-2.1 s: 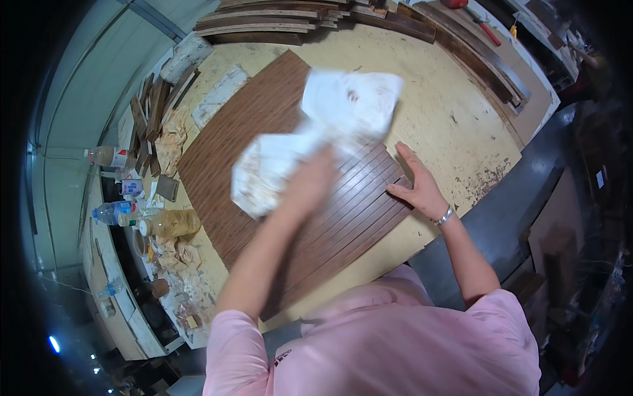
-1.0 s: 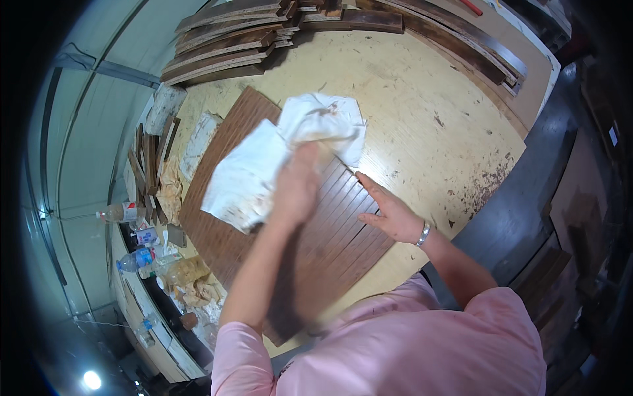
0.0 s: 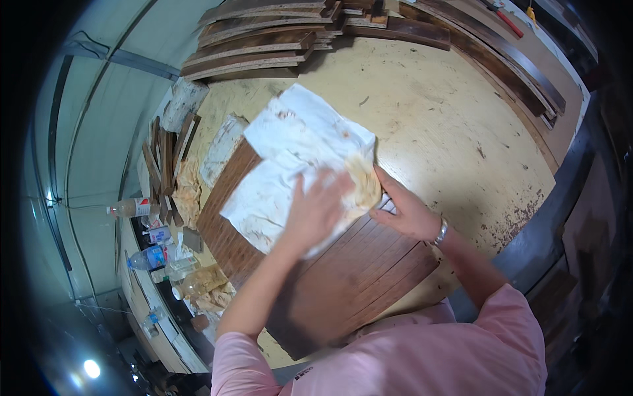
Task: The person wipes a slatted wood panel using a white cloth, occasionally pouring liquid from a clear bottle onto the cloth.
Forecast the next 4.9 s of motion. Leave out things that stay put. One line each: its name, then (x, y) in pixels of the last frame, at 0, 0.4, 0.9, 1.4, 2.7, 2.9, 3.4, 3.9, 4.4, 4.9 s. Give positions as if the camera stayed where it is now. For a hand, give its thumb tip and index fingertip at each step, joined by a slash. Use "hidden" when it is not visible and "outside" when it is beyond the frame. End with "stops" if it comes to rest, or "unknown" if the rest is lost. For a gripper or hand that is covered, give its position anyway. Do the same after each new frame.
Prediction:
stained white cloth: (299, 168) (290, 184) (272, 212) (287, 187) (258, 293) (259, 307) (265, 307) (243, 313) (243, 299) (248, 292)
clear white-capped bottle of yellow liquid: (201, 282) (201, 282) (201, 282) (201, 282) (201, 282) (201, 282) (201, 282) (204, 281) (185, 264) (206, 216)
left hand: (329, 201)/(334, 173) (305, 224)/(309, 206) (331, 232)/(321, 196) (335, 198)/(337, 176) (235, 299)/(234, 294) (250, 313)/(248, 306) (256, 317)/(252, 301) (230, 319)/(226, 303) (227, 300)/(221, 285) (235, 291)/(230, 275)
right hand: (372, 213)/(374, 166) (362, 156)/(357, 136) (283, 94)/(281, 91) (286, 104)/(283, 93) (261, 243)/(251, 224) (268, 302)/(256, 287) (246, 290)/(257, 289) (200, 289)/(190, 267) (199, 279)/(191, 275) (234, 255)/(228, 247)

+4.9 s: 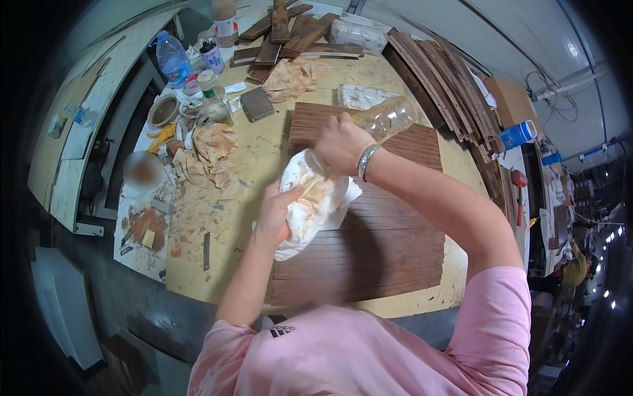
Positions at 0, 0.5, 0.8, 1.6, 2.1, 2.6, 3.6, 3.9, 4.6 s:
stained white cloth: (313, 201) (310, 202) (294, 200) (324, 195) (408, 130) (403, 118) (390, 122) (318, 112) (387, 127)
clear white-capped bottle of yellow liquid: (374, 125) (371, 126) (334, 123) (261, 129) stops
left hand: (302, 188)/(307, 171) (300, 188)/(305, 173) (272, 190)/(276, 172) (311, 193)/(318, 174) (416, 172)/(426, 159) (420, 151)/(425, 135) (415, 144)/(415, 126) (353, 124)/(345, 102) (407, 159)/(410, 143)
right hand: (333, 163)/(338, 154) (330, 166)/(334, 155) (295, 142)/(301, 133) (382, 118)/(384, 115) (440, 135)/(421, 129) (440, 135)/(417, 129) (429, 136)/(421, 129) stops

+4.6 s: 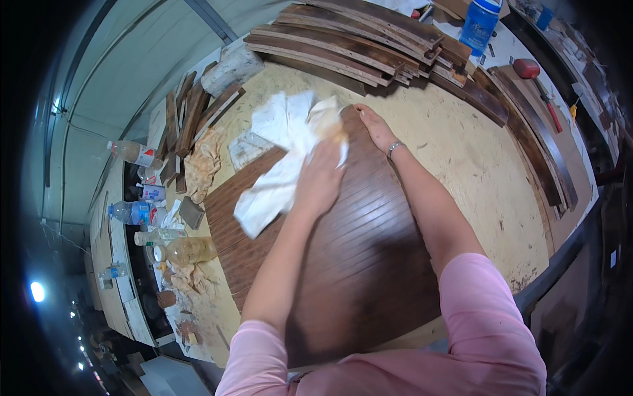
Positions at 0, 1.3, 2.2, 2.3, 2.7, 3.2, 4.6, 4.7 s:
stained white cloth: (290, 153) (207, 212) (294, 169) (279, 155) (297, 147) (318, 147) (318, 239) (315, 241)
left hand: (340, 168)/(333, 144) (242, 192)/(230, 182) (340, 198)/(341, 172) (332, 175)/(329, 152) (358, 168)/(357, 143) (368, 177)/(374, 152) (312, 292)/(309, 277) (305, 271)/(298, 259)
right hand: (359, 110)/(351, 108) (361, 108)/(352, 109) (363, 109)/(354, 108) (365, 109)/(356, 108) (393, 175)/(388, 158) (379, 178)/(376, 159) (379, 203)/(378, 170) (365, 209)/(366, 178)

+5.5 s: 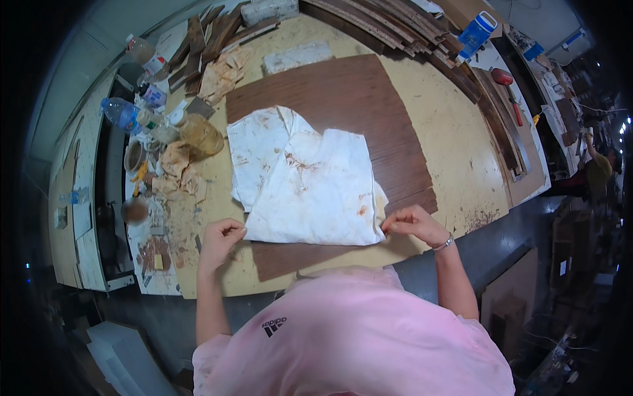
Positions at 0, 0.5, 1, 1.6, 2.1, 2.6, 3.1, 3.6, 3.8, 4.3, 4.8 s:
stained white cloth: (305, 183) (300, 182) (304, 186) (294, 179) (203, 224) (211, 205) (218, 200) (218, 201) (218, 199) (216, 195) (251, 160)
clear white-capped bottle of yellow liquid: (199, 134) (199, 134) (199, 134) (199, 134) (199, 134) (195, 136) (207, 107) (223, 102) (221, 103) (184, 125) (195, 129)
left hand: (241, 227)/(242, 228) (268, 224)/(267, 217) (259, 207)/(257, 195) (321, 229)/(326, 215) (152, 256)/(162, 228) (189, 202)/(192, 190) (192, 189)/(201, 178) (191, 188)/(202, 177) (192, 188)/(203, 176) (193, 188)/(202, 177) (307, 162)/(323, 145)
right hand: (391, 224)/(386, 225) (368, 216)/(370, 208) (387, 219)/(385, 210) (376, 183)/(376, 187) (252, 148)/(259, 147) (184, 138)/(189, 125) (207, 149)/(207, 145) (220, 147)/(222, 143) (217, 147)/(219, 142) (174, 125)/(179, 113) (371, 80)/(379, 74)

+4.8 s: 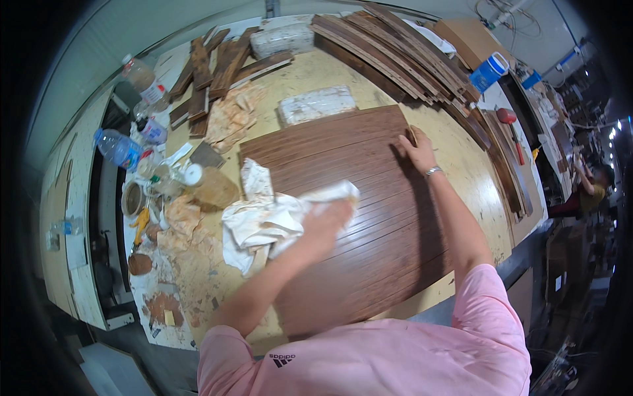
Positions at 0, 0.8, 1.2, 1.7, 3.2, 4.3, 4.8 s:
stained white cloth: (272, 218) (295, 164) (305, 136) (298, 129) (279, 133) (255, 171) (269, 175)
left hand: (333, 224)/(350, 207) (363, 165)/(370, 152) (382, 135)/(388, 117) (384, 119)/(380, 103) (333, 134)/(345, 125) (301, 177)/(297, 154) (319, 178)/(318, 154)
right hand: (399, 135)/(404, 128) (407, 151)/(414, 139) (408, 153)/(414, 140) (407, 156)/(413, 141) (405, 132)/(409, 119) (381, 111)/(382, 112) (386, 113)/(387, 114)

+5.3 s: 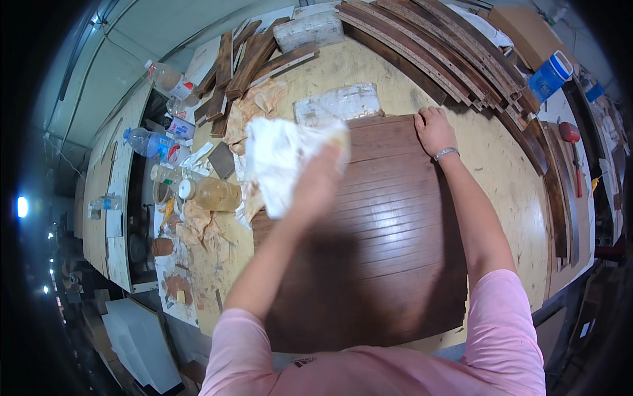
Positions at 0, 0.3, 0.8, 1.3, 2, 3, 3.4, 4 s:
stained white cloth: (285, 158) (279, 163) (280, 149) (337, 153) (413, 208) (375, 214) (362, 225) (368, 205)
left hand: (332, 164)/(331, 147) (331, 173)/(342, 155) (345, 156)/(361, 152) (417, 189)/(428, 164) (428, 332)/(468, 305) (379, 309)/(394, 283) (254, 277)/(258, 268) (356, 282)/(375, 262)
right hand: (417, 116)/(420, 116) (416, 116)/(420, 114) (426, 121)/(422, 112) (426, 119)/(418, 111) (515, 191)/(486, 175) (447, 283)/(460, 252) (446, 281)/(460, 251) (438, 321)/(461, 269)

